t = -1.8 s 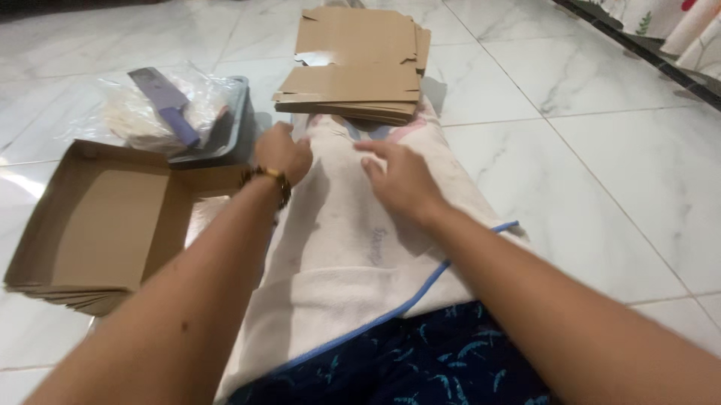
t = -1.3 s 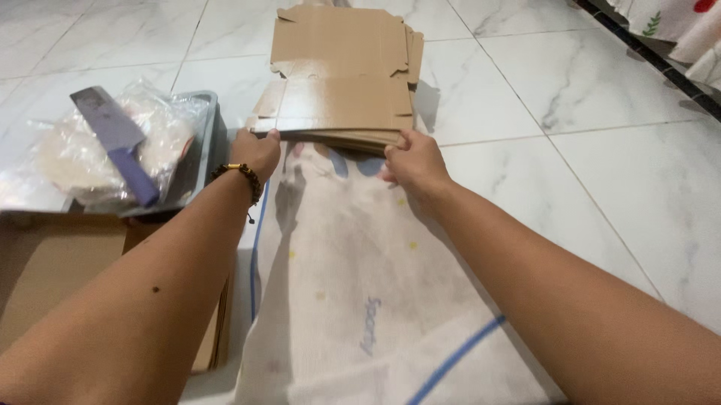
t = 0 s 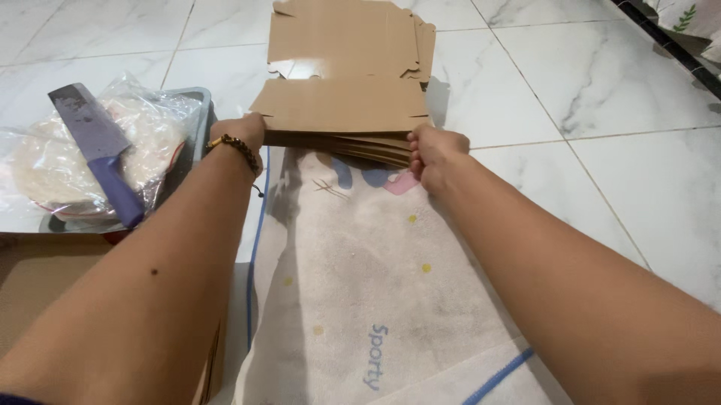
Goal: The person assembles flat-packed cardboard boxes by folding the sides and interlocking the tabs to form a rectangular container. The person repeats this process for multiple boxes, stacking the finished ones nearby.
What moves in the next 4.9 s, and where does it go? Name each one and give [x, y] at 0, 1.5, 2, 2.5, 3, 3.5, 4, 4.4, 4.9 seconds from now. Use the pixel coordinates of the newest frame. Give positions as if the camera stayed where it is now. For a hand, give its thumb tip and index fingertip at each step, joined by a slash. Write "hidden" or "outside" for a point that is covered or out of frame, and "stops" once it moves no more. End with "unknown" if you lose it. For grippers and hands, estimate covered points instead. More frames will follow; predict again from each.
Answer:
bunch of flat brown cardboard box blanks: [342, 70] [388, 142] [389, 143] [383, 139] [383, 145] [378, 152] [382, 137] [382, 121] [398, 132]
left hand: [254, 116]/[250, 132] [319, 204]/[297, 184] [306, 197]/[291, 189] [329, 189]/[322, 185] [301, 201]/[291, 186] [322, 202]/[309, 201] [336, 199]/[328, 199] [350, 209]/[339, 211] [385, 193]/[399, 168]
right hand: [415, 131]/[410, 142] [481, 179]/[480, 179] [472, 189]/[478, 186] [460, 174]/[475, 168] [464, 181]/[467, 163] [463, 191]/[470, 186] [455, 187]/[456, 194] [409, 215]/[440, 206] [488, 156]/[473, 175]

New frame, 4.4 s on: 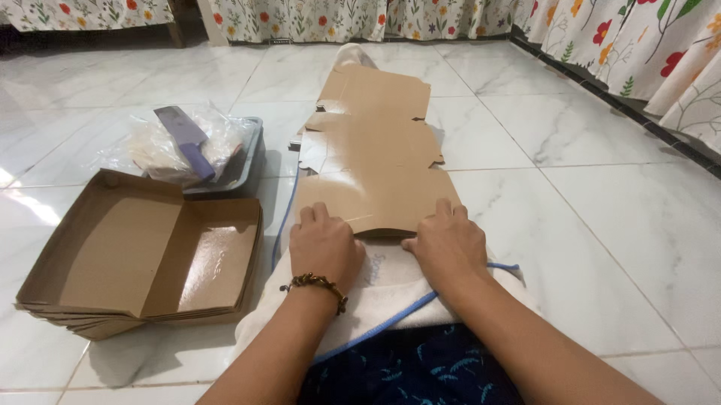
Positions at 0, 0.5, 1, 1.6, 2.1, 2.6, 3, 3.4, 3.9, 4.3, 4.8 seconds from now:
bunch of flat brown cardboard box blanks: [374, 166] [377, 167] [395, 179] [390, 183] [391, 181] [425, 214] [435, 225] [427, 210] [425, 199] stops
left hand: [345, 239]/[335, 240] [380, 223]/[394, 199] [342, 229]/[370, 201] [388, 250]/[386, 244] [372, 252]/[377, 241] [320, 252]/[335, 243] [320, 248]/[331, 245] [330, 242]/[331, 245] [340, 218]/[336, 200] [376, 237]/[375, 207] [368, 235]/[369, 222]
right hand: [403, 245]/[433, 237] [478, 189]/[464, 207] [426, 218]/[425, 209] [411, 219]/[424, 226] [421, 231]/[412, 216] [400, 254]/[400, 255] [373, 266]/[380, 259] [377, 249]/[379, 243] [376, 225]/[377, 222] [384, 237]/[395, 233] [406, 241]/[405, 232]

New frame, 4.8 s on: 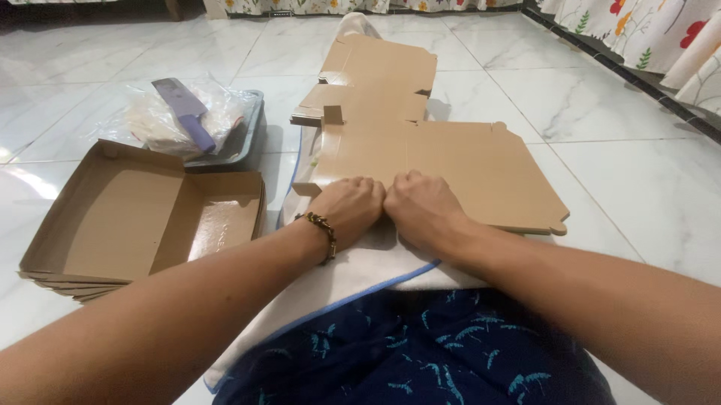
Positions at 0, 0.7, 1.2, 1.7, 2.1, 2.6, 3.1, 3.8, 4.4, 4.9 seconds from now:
bunch of flat brown cardboard box blanks: [426, 169] [419, 164] [414, 154] [417, 155] [416, 156] [400, 166] [373, 172] [360, 163] stops
left hand: [369, 208]/[369, 196] [376, 200]/[377, 186] [385, 187]/[387, 182] [386, 183]/[390, 179] [378, 191]/[384, 183] [363, 195]/[369, 179] [336, 206]/[355, 157] [395, 206]/[399, 189] [399, 195]/[391, 198] [404, 198]/[398, 188]
right hand: [407, 213]/[406, 205] [425, 211]/[434, 207] [420, 180]/[438, 157] [418, 183]/[432, 159] [415, 187]/[416, 183] [398, 238]/[413, 202] [417, 225]/[417, 215] [408, 185]/[415, 182] [433, 213]/[434, 215] [431, 211]/[440, 189]

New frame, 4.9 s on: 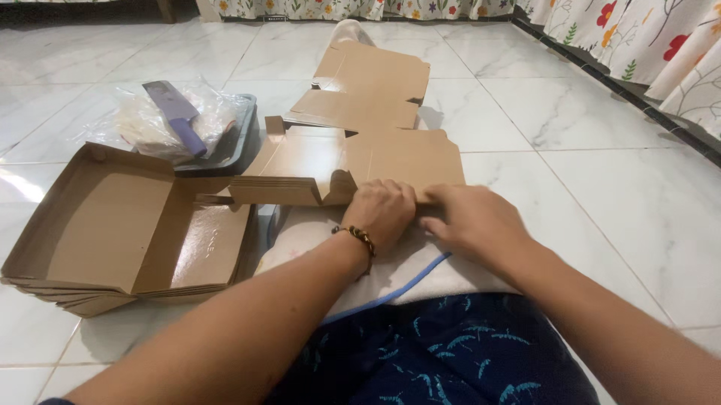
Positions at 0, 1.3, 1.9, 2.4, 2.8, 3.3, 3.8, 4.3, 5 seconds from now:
bunch of flat brown cardboard box blanks: [355, 164] [388, 181] [397, 139] [391, 154] [382, 151] [377, 152] [384, 147] [354, 150] [365, 153]
left hand: [398, 204]/[392, 194] [421, 213]/[427, 196] [340, 174]/[368, 163] [308, 137]/[330, 159] [386, 196]/[396, 194] [392, 208]/[402, 208] [396, 188]/[411, 188] [367, 177]/[374, 186] [372, 201]/[385, 200]
right hand: [425, 218]/[434, 197] [487, 177]/[477, 183] [479, 195]/[472, 186] [470, 189]/[457, 188] [437, 194]/[444, 192] [437, 200]/[441, 198] [408, 199]/[403, 240] [404, 183]/[385, 189] [391, 194]/[381, 203]

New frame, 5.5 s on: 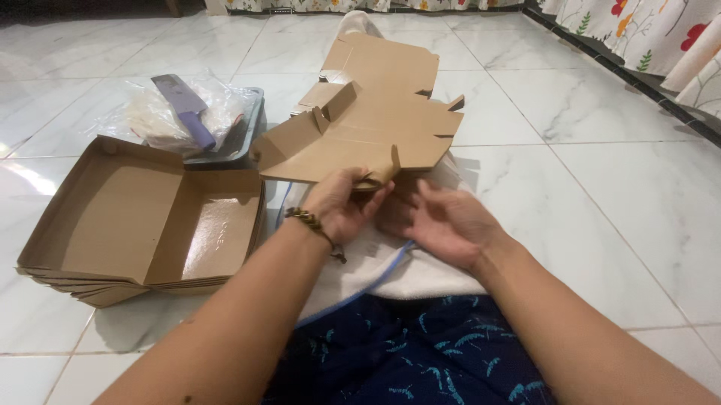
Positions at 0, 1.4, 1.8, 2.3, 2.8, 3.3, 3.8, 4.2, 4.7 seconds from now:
bunch of flat brown cardboard box blanks: [363, 135] [407, 145] [406, 145] [408, 143] [401, 134] [391, 133] [396, 144] [395, 149] [385, 150]
left hand: [364, 166]/[373, 173] [408, 236]/[387, 214] [386, 218]/[374, 204] [404, 224]/[387, 197] [376, 172]/[366, 151] [365, 176]/[360, 167] [354, 188]/[356, 183] [373, 203]/[368, 192] [376, 184]/[399, 161]
right hand: [420, 174]/[395, 168] [403, 169]/[383, 184] [419, 159]/[382, 170] [402, 170]/[386, 181] [392, 174]/[368, 175] [410, 163]/[389, 167] [416, 144]/[385, 173] [415, 169]/[406, 179] [457, 157]/[430, 163]

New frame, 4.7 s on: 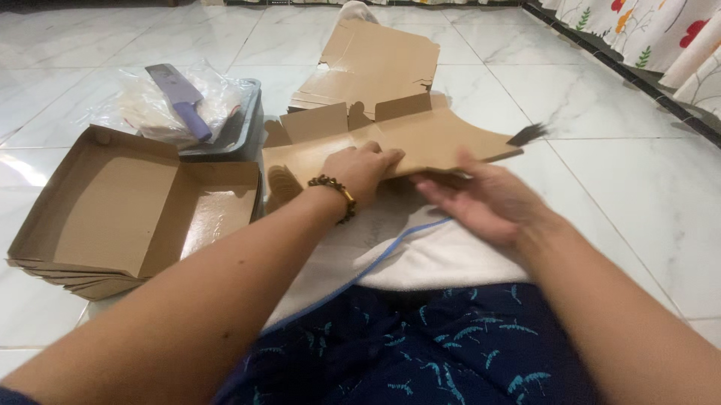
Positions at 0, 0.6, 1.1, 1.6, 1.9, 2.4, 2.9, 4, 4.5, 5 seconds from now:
bunch of flat brown cardboard box blanks: [385, 144] [384, 147] [366, 149] [356, 147] [358, 146] [371, 143] [369, 151] [374, 152] [409, 113] [407, 133]
left hand: [376, 178]/[399, 155] [417, 175]/[412, 180] [418, 187]/[411, 159] [427, 197]/[415, 179] [421, 169]/[417, 172] [437, 184]/[426, 138] [448, 213]/[433, 192] [447, 192]/[455, 174] [430, 175]/[433, 172] [389, 185]/[388, 182]
right hand: [458, 151]/[430, 157] [451, 159]/[430, 168] [429, 150]/[427, 169] [423, 158]/[427, 174] [431, 141]/[421, 171] [431, 155]/[425, 163] [452, 157]/[435, 171] [489, 179]/[476, 178] [494, 173]/[480, 167] [435, 177]/[432, 165]

